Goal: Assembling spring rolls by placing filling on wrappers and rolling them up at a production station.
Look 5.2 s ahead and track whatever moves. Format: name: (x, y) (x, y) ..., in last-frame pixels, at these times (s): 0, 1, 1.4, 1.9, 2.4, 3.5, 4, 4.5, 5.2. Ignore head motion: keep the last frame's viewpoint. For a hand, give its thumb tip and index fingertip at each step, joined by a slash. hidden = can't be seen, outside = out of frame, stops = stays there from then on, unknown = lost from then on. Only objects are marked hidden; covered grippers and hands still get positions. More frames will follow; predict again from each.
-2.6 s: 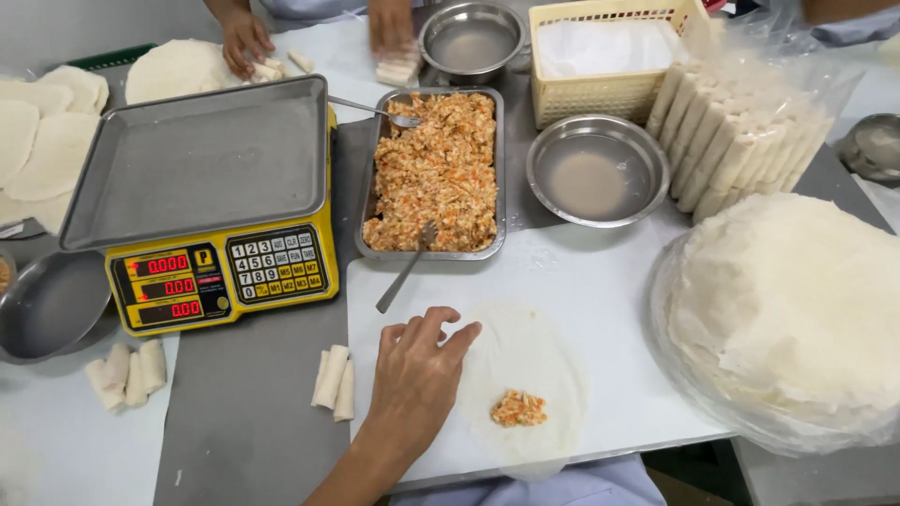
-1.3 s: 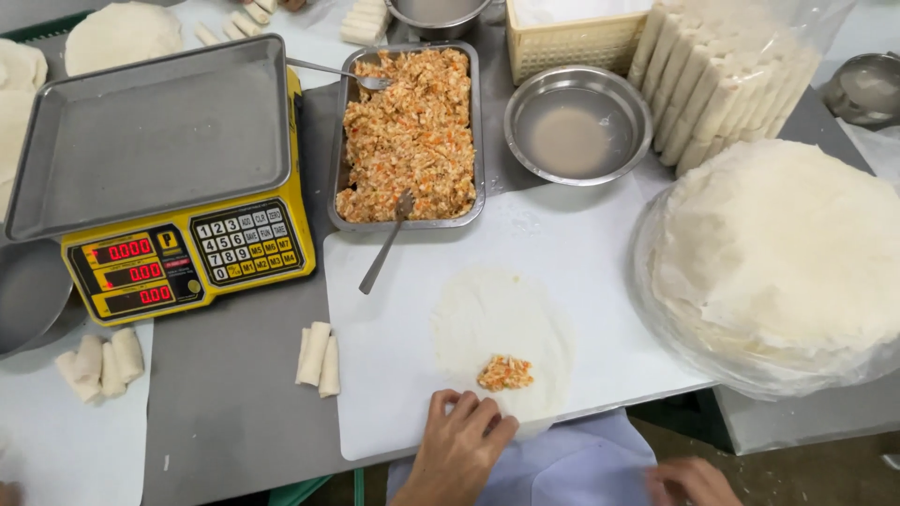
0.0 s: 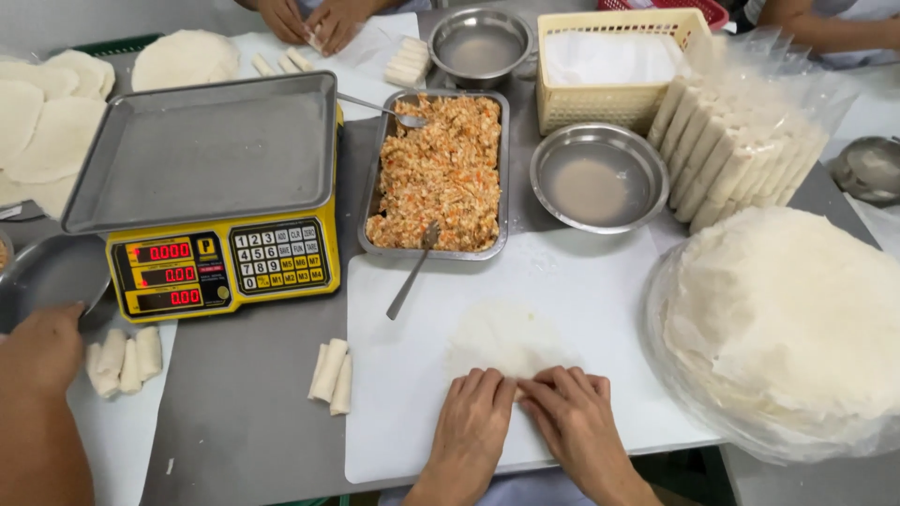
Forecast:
first spring roll wrapper / roll: (506, 358) (511, 351) (492, 347) (485, 348) (508, 336) (515, 327) (514, 320) (520, 373) (518, 378)
left hand: (506, 400)/(512, 392) (505, 371)/(524, 376) (502, 376)/(512, 355) (449, 383)/(451, 386) (497, 377)/(516, 373) (490, 342)/(506, 335) (492, 338)/(504, 320) (513, 391)/(521, 381) (561, 214)/(574, 218)
right hand: (524, 400)/(518, 383) (569, 394)/(579, 378) (537, 388)/(538, 357) (513, 387)/(505, 366) (524, 382)/(506, 353) (537, 339)/(523, 336) (532, 338)/(520, 319) (544, 404)/(528, 371) (479, 446)/(516, 367)

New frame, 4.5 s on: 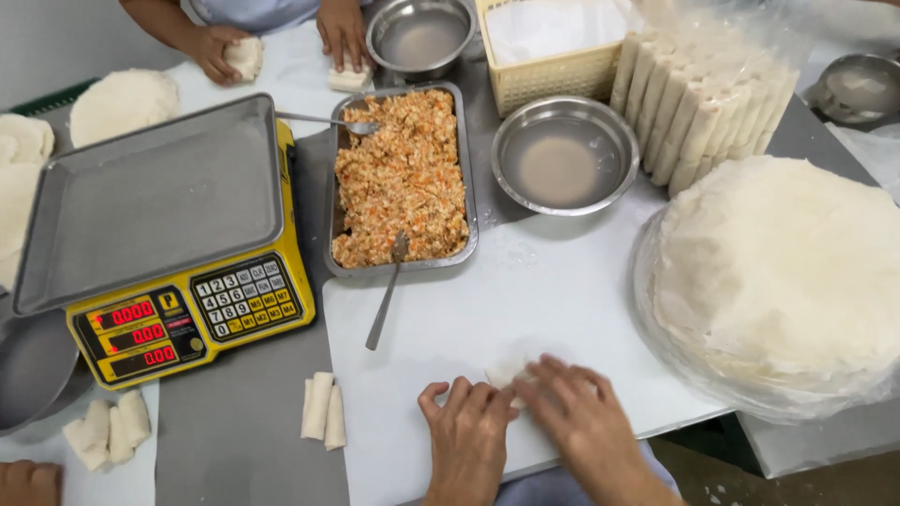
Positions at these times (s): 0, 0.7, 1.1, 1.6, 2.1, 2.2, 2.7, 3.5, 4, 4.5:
first spring roll wrapper / roll: (509, 385) (511, 385) (522, 387) (514, 380) (486, 382) (505, 361) (239, 418) (261, 439) stops
second spring roll wrapper / roll: hidden hidden hidden hidden hidden hidden (799, 255) (571, 408) (509, 376) (527, 377)
left hand: (507, 402)/(513, 391) (528, 206)/(544, 207) (501, 256)/(544, 186) (468, 350)/(540, 343) (488, 367)/(482, 303) (515, 366)/(501, 321) (255, 422)/(224, 386) (507, 434)/(475, 330) (539, 469)/(534, 402) (548, 440)/(570, 411)
right hand: (540, 412)/(518, 381) (484, 462)/(509, 373) (496, 475)/(511, 389) (501, 488)/(503, 401) (496, 401)/(487, 360) (596, 364)/(582, 327) (768, 326)/(757, 288) (618, 320)/(585, 338) (593, 389)/(566, 406) (601, 406)/(597, 386)

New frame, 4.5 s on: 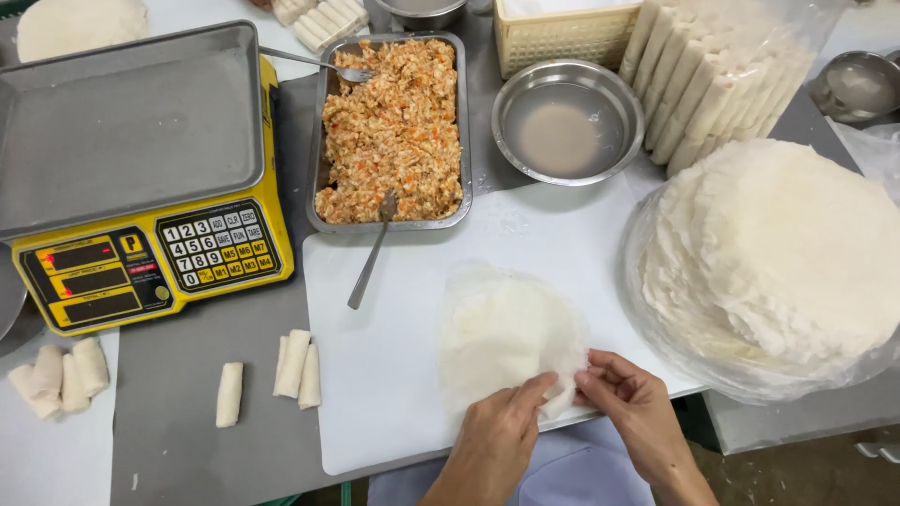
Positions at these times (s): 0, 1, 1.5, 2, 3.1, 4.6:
second spring roll wrapper / roll: (512, 344) (551, 343) (579, 415) hidden (477, 314) (482, 364)
thin spare wrapper: hidden (546, 310) (571, 288) (843, 244) hidden hidden
metal fork: (374, 252) (374, 252) (374, 252) (374, 252) (374, 252) (386, 217)
left hand: (529, 407)/(553, 379) (477, 324)/(472, 313) (600, 251)/(593, 186) (622, 349)/(635, 342) (456, 303)/(458, 306) (376, 248)/(378, 221)
right hand: (582, 377)/(580, 358) (621, 349)/(604, 328) (569, 436)/(562, 433) unknown

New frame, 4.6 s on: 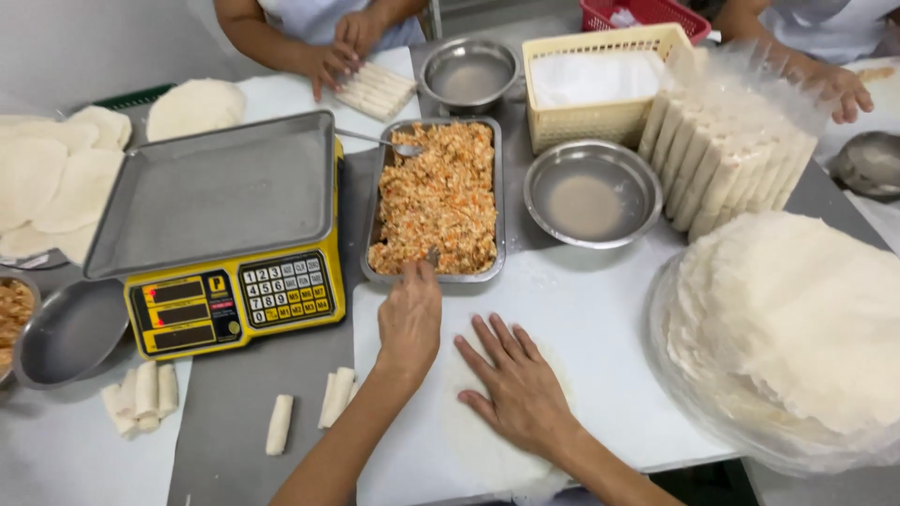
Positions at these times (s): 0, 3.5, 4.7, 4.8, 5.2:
second spring roll wrapper / roll: (509, 408) (509, 396) (509, 396) (507, 402) (503, 376)
metal fork: (429, 267) (436, 305) (477, 428) (449, 406) (399, 241)
second portion of orange filling: hidden (477, 288) (503, 428) (503, 416) (503, 416)
left hand: (419, 294)/(422, 271) (419, 311)/(443, 303) (466, 421)/(480, 419) (442, 399)/(457, 407) (390, 243)/(395, 244)
right hand: (457, 393)/(455, 337) (520, 490)/(501, 471) (533, 490)/(519, 477) (532, 490)/(520, 479) (530, 382)/(524, 380)

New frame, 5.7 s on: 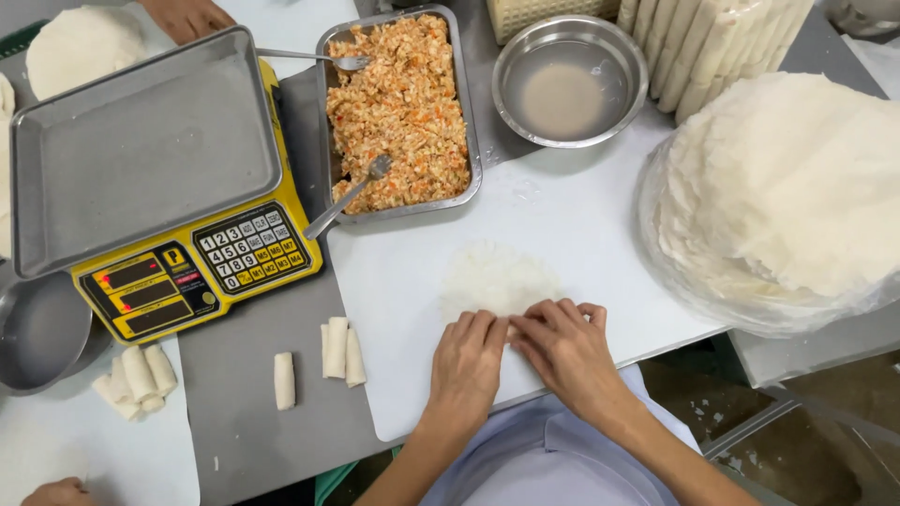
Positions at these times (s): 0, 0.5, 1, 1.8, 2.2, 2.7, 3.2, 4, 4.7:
second spring roll wrapper / roll: (499, 292) (501, 303) (501, 292) (479, 298) (492, 284) (496, 285) (497, 280) (495, 275) (508, 299)
second portion of orange filling: (503, 345) (510, 336) (519, 313) (480, 316) hidden hidden hidden hidden hidden
left hand: (489, 340)/(505, 331) (493, 356)/(498, 341) (512, 331)/(514, 317) (442, 353)/(441, 338) (488, 329)/(495, 334) (498, 322)/(495, 328) (493, 309)/(501, 298) (491, 290)/(494, 289) (493, 303)/(497, 304)
right hand: (515, 337)/(511, 324) (528, 349)/(512, 336) (562, 341)/(566, 321) (518, 328)/(503, 311) (510, 326)/(502, 308) (510, 322)/(503, 312) (521, 303)/(526, 291) (527, 293)/(512, 275) (528, 292)/(518, 289)

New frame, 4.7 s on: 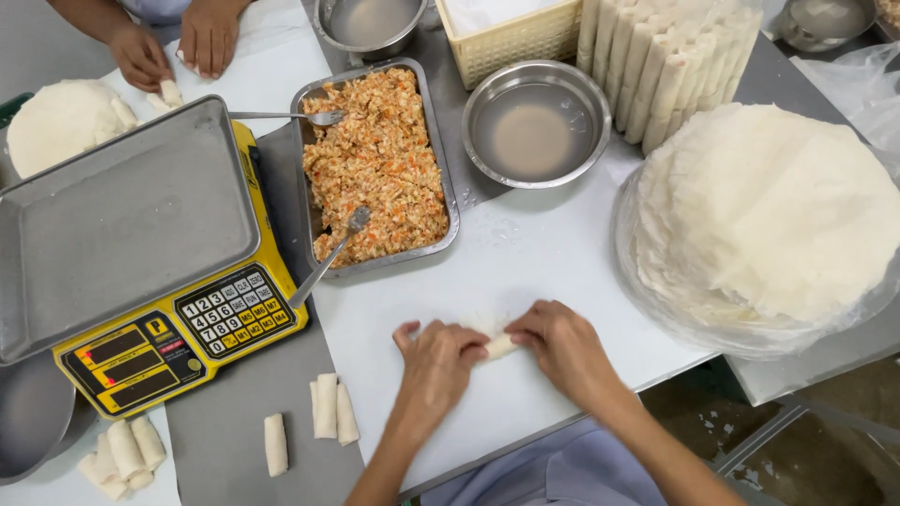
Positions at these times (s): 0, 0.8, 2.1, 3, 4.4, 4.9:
second spring roll wrapper / roll: (498, 343) (483, 345) hidden (272, 421) (290, 451) (290, 451)
third thin white wrapper: hidden hidden hidden (762, 194) (489, 324) (452, 377)
left hand: (483, 349)/(488, 348) (513, 166)/(516, 174) (463, 322)/(464, 274) (283, 429)/(254, 397) (419, 333)/(421, 328) (435, 289)/(464, 281)
right hand: (517, 335)/(507, 332) (449, 396)/(474, 334) (454, 383)/(460, 318) (816, 221)/(801, 208) (560, 308)/(544, 300) (580, 292)/(508, 335)

